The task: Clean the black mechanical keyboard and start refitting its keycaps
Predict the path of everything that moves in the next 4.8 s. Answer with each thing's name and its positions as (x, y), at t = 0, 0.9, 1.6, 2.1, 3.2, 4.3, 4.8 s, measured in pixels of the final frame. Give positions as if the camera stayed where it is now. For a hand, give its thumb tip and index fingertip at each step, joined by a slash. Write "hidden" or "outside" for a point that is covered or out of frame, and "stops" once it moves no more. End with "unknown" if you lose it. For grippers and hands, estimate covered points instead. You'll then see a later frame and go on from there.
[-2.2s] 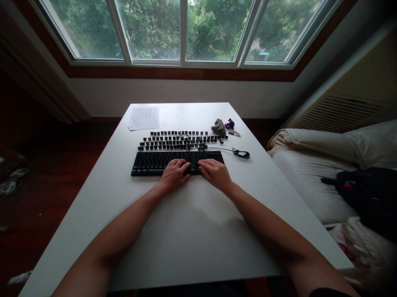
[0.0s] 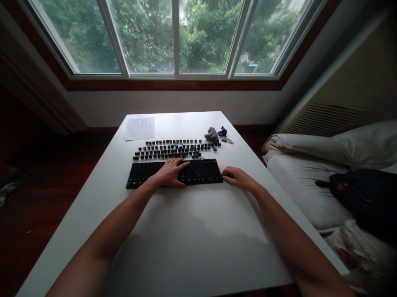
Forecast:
coiled black keyboard cable: (228, 178) (222, 186) stops
black keycap: hidden hidden (188, 155) (187, 154) (202, 172) (197, 171) hidden
right hand: (224, 178)/(223, 179) (202, 153)/(202, 154) (192, 158)/(190, 156) (191, 156)/(190, 155) (206, 174)/(205, 173) (195, 169)/(204, 173) (196, 157)/(197, 157)

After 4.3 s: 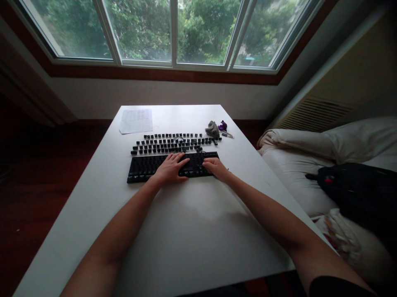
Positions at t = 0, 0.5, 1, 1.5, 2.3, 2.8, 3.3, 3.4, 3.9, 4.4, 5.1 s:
black keycap: (199, 149) (199, 149) (197, 149) (196, 147) (212, 163) (212, 166) (212, 166) (212, 166) (211, 165) (211, 165) (208, 163)
right hand: (202, 163)/(211, 167) (201, 150)/(202, 150) (198, 151)/(198, 148) (197, 150)/(198, 149) (214, 164)/(213, 163) (214, 167)/(213, 167) (215, 167)/(215, 167) (214, 167)/(214, 167) (215, 167)/(210, 166) (215, 166)/(212, 166) (206, 160)/(215, 166)

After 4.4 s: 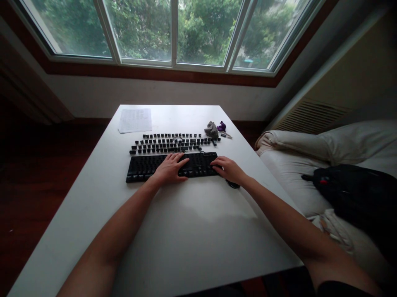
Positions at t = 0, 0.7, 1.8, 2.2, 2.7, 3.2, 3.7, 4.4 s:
black keycap: (199, 148) (199, 148) (202, 147) (218, 157) (216, 166) (214, 166) (215, 166) hidden
right hand: (214, 167)/(212, 167) (206, 161)/(214, 166) (203, 148)/(204, 146) (218, 159)/(217, 157) (216, 167)/(216, 167) (218, 169)/(213, 168) (219, 168)/(214, 167) (227, 153)/(230, 163)

